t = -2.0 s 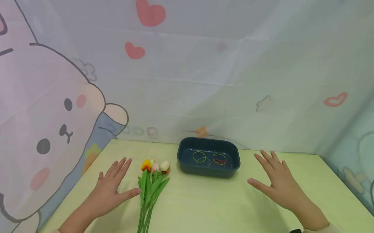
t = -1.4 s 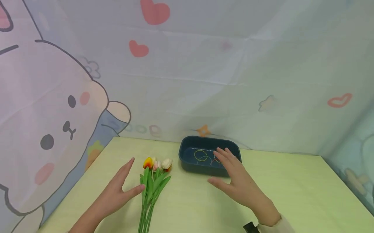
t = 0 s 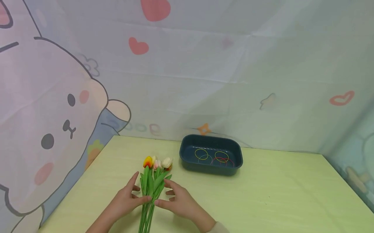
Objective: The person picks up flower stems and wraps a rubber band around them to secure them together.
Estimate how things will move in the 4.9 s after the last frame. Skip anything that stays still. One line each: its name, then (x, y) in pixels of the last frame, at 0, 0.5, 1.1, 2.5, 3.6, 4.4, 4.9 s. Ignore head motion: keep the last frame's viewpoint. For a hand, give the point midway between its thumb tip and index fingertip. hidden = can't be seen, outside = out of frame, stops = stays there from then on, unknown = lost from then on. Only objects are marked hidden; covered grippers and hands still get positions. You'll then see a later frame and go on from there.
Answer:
bunch of artificial tulips: (151, 192) (150, 192) (150, 193) (150, 192) (153, 170) stops
left hand: (146, 179) (146, 187) (148, 196) (156, 203) (161, 177) (163, 170) (164, 170)
right hand: (160, 185) (158, 191) (153, 198) (153, 201) (162, 177) (163, 190) (165, 189)

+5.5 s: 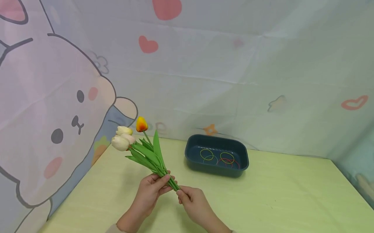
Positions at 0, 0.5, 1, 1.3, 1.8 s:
right hand: (175, 190) (174, 194) (175, 196) (175, 190) (202, 150)

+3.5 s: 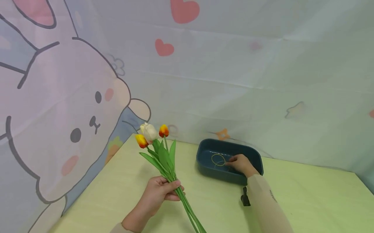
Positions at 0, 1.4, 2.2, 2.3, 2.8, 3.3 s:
right hand: (224, 160) (224, 160) (224, 157) (224, 156) (226, 151) (225, 151)

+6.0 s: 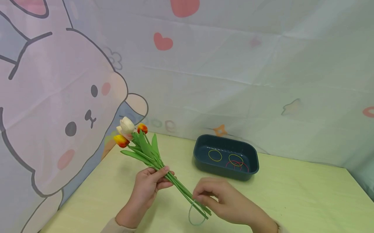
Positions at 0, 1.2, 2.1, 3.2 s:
bunch of artificial tulips: (155, 162) (169, 171) (175, 175) (179, 178)
light green rubber band: (198, 212) (195, 204) (193, 199) (193, 195)
left hand: (170, 165) (183, 177) (188, 183) (191, 186)
right hand: (193, 195) (189, 185) (187, 179) (191, 173)

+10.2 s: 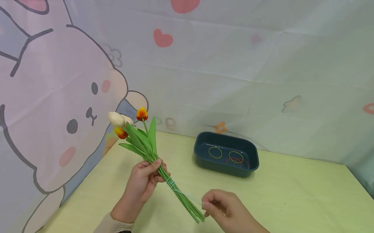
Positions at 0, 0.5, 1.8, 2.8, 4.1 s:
bunch of artificial tulips: (151, 157) (151, 158) (152, 160) (153, 159) (175, 171)
light green rubber band: (173, 185) (174, 184) (174, 182) (176, 184) (192, 208)
left hand: (163, 159) (163, 158) (162, 158) (163, 158) (184, 174)

